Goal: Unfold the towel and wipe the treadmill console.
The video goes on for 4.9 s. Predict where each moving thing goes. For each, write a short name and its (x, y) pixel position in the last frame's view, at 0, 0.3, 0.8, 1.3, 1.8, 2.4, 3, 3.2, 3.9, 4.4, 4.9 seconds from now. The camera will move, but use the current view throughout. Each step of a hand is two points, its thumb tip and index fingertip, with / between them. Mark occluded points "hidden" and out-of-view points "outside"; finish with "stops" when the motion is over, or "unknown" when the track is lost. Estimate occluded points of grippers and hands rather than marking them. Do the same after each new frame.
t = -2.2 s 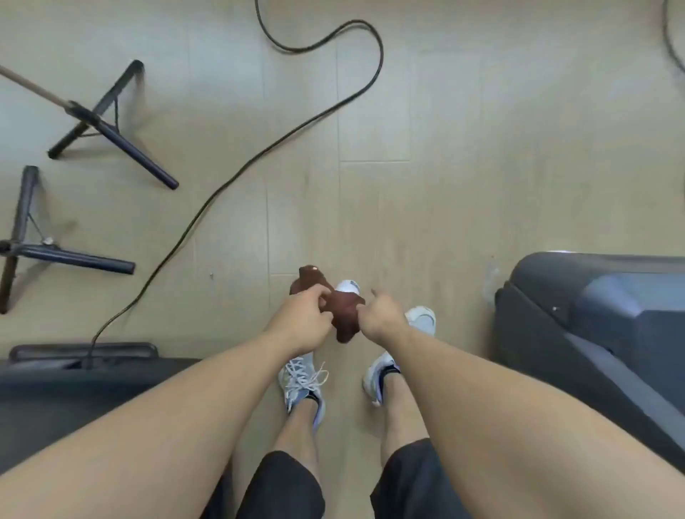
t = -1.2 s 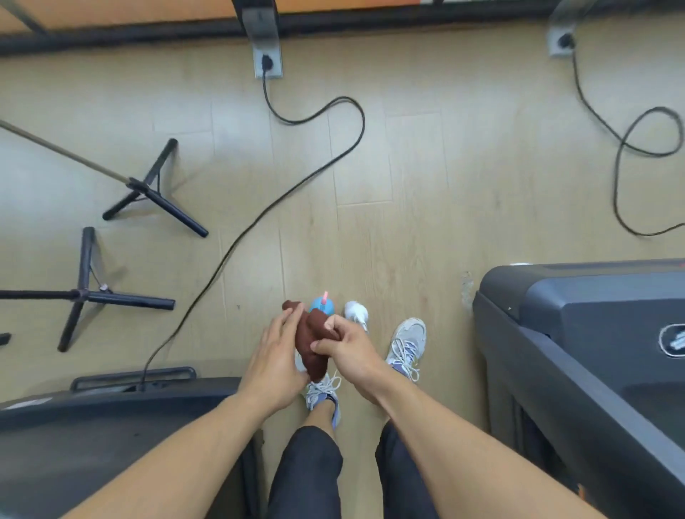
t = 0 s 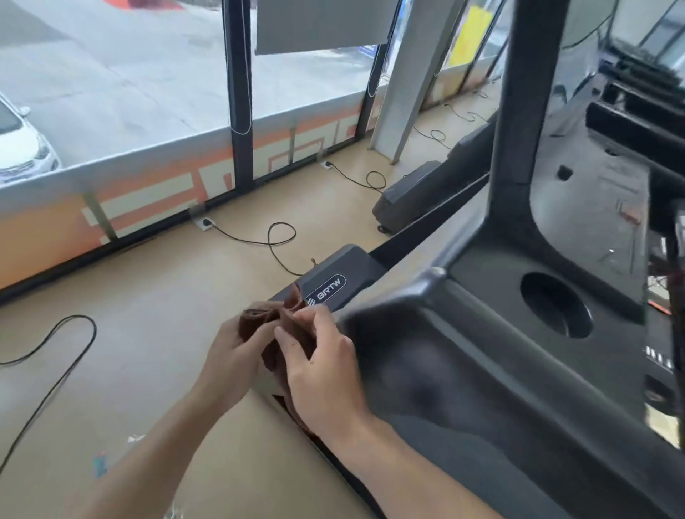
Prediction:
brown towel: (274, 340) (386, 400) (530, 333) (453, 332) (493, 371) (552, 416) (535, 385) (549, 394) (524, 377) (528, 381) (598, 466)
left hand: (283, 325)/(293, 317) (378, 309)/(379, 287) (523, 172)/(500, 129) (433, 240)/(454, 237) (508, 289)/(516, 265) (570, 331)/(562, 296) (535, 292)/(541, 280) (521, 284)/(533, 257) (494, 267)/(492, 243) (500, 275)/(496, 243) (593, 364)/(561, 314)
right hand: (279, 328)/(286, 325) (409, 285)/(394, 275) outside (454, 257)/(453, 228) (511, 336)/(525, 280) (597, 406)/(599, 332) (561, 332)/(540, 331) (555, 323)/(514, 324) (559, 321)/(526, 322) (550, 317)/(529, 330) (620, 444)/(609, 353)

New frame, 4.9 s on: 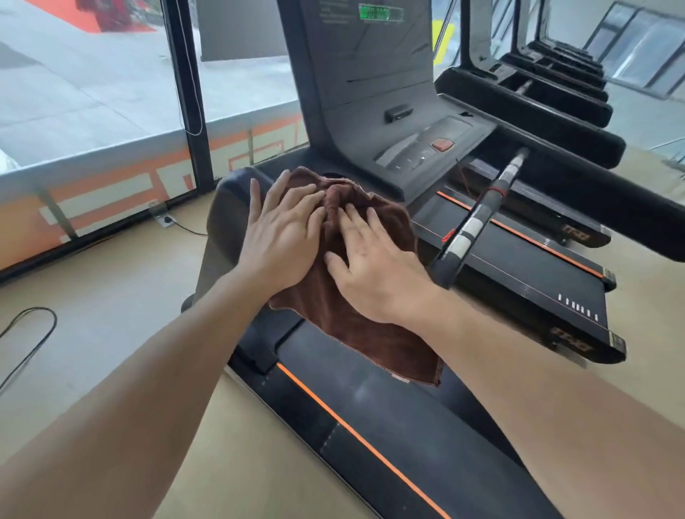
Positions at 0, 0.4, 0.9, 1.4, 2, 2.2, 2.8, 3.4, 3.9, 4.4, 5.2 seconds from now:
brown towel: (340, 278) (446, 367) (544, 448) (497, 400) outside outside outside (613, 510) outside (599, 447) (384, 188)
left hand: (317, 202)/(324, 188) (413, 311)/(408, 266) (508, 348)/(478, 306) (465, 309)/(453, 294) outside outside (667, 441)/(630, 410) (547, 378)/(510, 341) (679, 490)/(605, 472) (510, 367)/(467, 359) (334, 166)/(295, 167)
right hand: (329, 246)/(340, 203) (442, 369)/(445, 292) (532, 445)/(530, 343) (533, 446)/(469, 318) outside outside outside outside/(558, 387) outside/(665, 457) (586, 462)/(505, 351) (399, 154)/(355, 111)

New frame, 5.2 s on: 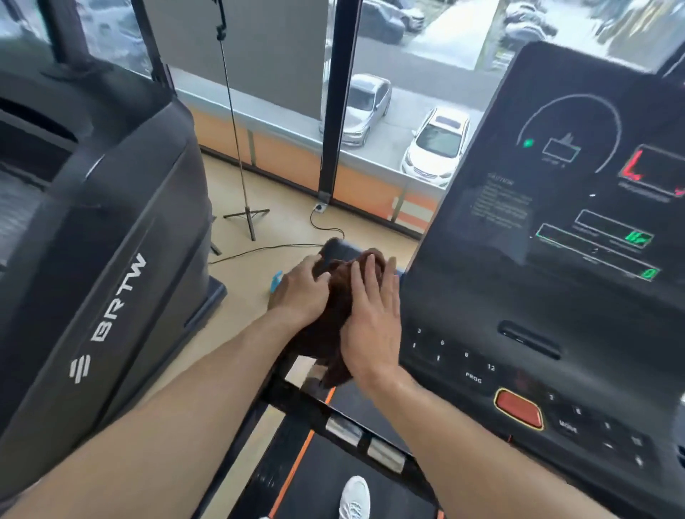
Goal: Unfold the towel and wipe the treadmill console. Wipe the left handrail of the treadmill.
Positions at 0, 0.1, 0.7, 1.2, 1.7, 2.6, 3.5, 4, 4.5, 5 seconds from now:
brown towel: (337, 316) (345, 315) (359, 308) (346, 323) (315, 395) (295, 417) (305, 439) (339, 442) (297, 397) (334, 442)
left hand: (325, 272)/(321, 255) (326, 282)/(317, 261) (321, 296)/(311, 273) (299, 302)/(307, 301) (311, 372)/(322, 357) (284, 341)/(297, 336) (269, 346)/(258, 322) (268, 349)/(247, 344) (270, 345)/(245, 344) (269, 347)/(242, 347)
right hand: (363, 311)/(364, 261) (356, 298)/(364, 265) (342, 315)/(355, 308) (342, 304)/(340, 320) (345, 373)/(348, 371) (320, 475)/(343, 436) (286, 417)/(306, 395) (319, 445)/(326, 420) (275, 416)/(296, 382) (295, 440)/(315, 426)

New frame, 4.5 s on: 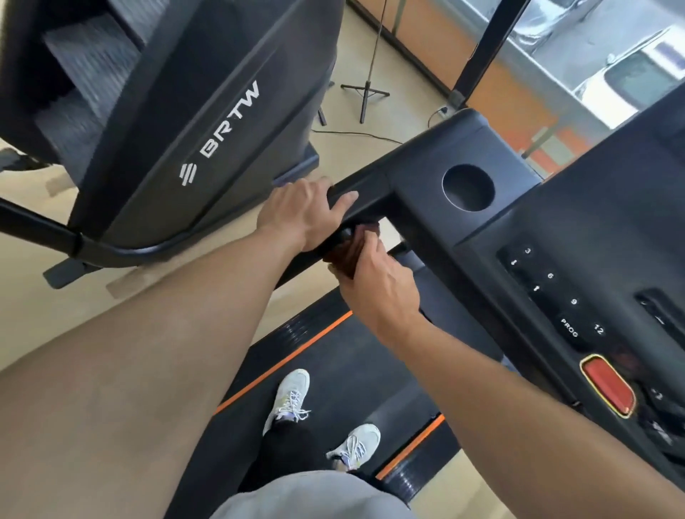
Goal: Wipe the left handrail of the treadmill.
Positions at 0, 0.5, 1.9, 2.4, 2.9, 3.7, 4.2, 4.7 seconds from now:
brown towel: (359, 255) (378, 310) (465, 434) (439, 396) (350, 272) (436, 385) (389, 329) (389, 336)
left hand: (354, 189)/(328, 182) (352, 191)/(324, 184) (473, 386)/(452, 382) (429, 336)/(425, 327) (321, 196)/(305, 189) (475, 306)/(481, 290) (361, 250)/(373, 249) (403, 252)/(409, 247)
right hand: (332, 260)/(364, 241) (343, 288)/(364, 291) (441, 407)/(460, 390) (430, 361)/(438, 349) (336, 250)/(361, 240) (435, 396)/(464, 380) (365, 294)/(387, 276) (384, 316)/(401, 298)

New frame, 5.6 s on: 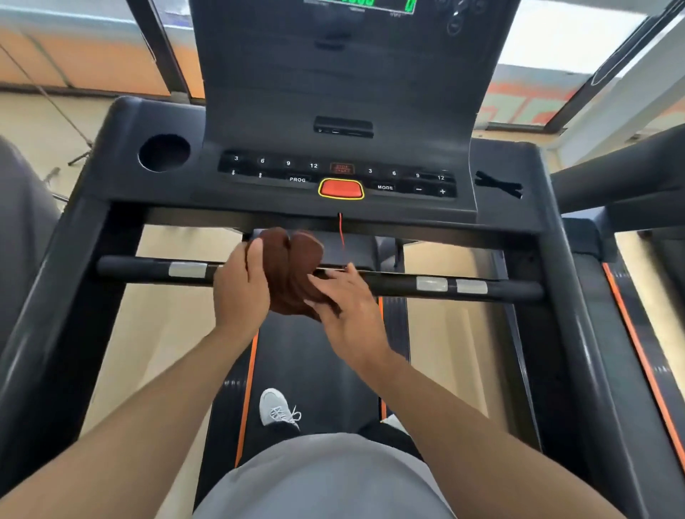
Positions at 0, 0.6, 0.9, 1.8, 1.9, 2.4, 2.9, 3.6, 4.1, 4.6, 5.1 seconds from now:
brown towel: (289, 273) (473, 276) (437, 292) (457, 296) (446, 293) (457, 295) (410, 287) (410, 288) (469, 291) (433, 291) (492, 292)
left hand: (252, 240)/(263, 263) (423, 243)/(411, 219) (381, 266)/(381, 260) (356, 250)/(362, 241) (354, 243)/(360, 231) (356, 247)/(360, 247) (355, 235)/(360, 231) (355, 238)/(362, 246) (362, 243)/(363, 256) (370, 237)/(377, 252) (483, 273)/(442, 280)
right hand: (314, 300)/(311, 277) (510, 287)/(532, 244) (449, 321)/(447, 265) (452, 306)/(454, 289) (420, 304)/(424, 283) (448, 299)/(454, 284) (369, 296)/(379, 277) (355, 294)/(363, 270) (447, 298)/(451, 280) (437, 302)/(433, 277) (504, 300)/(541, 296)

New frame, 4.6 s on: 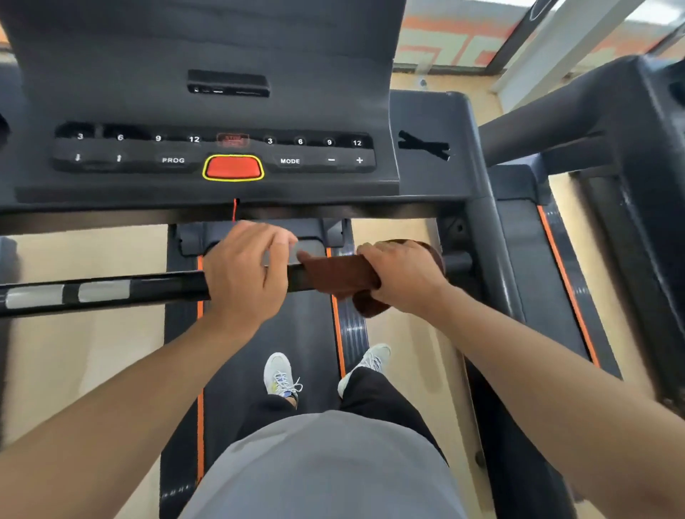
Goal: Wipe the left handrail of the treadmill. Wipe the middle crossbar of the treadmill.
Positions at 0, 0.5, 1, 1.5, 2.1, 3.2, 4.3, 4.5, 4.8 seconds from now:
brown towel: (364, 275) (424, 271) (444, 303) outside outside (545, 508) (449, 161) (439, 146) (452, 173)
left hand: (269, 231)/(286, 245) (413, 252)/(374, 260) (450, 279)/(472, 272) (539, 472)/(565, 395) outside (560, 477)/(534, 444) (450, 103)/(444, 84) (440, 92)/(431, 75) (471, 54)/(452, 49)
right hand: (369, 287)/(363, 259) (435, 280)/(474, 269) (474, 299)/(474, 313) outside outside (518, 488)/(573, 447) (456, 113)/(459, 92) (445, 80)/(439, 90) (418, 168)/(410, 141)

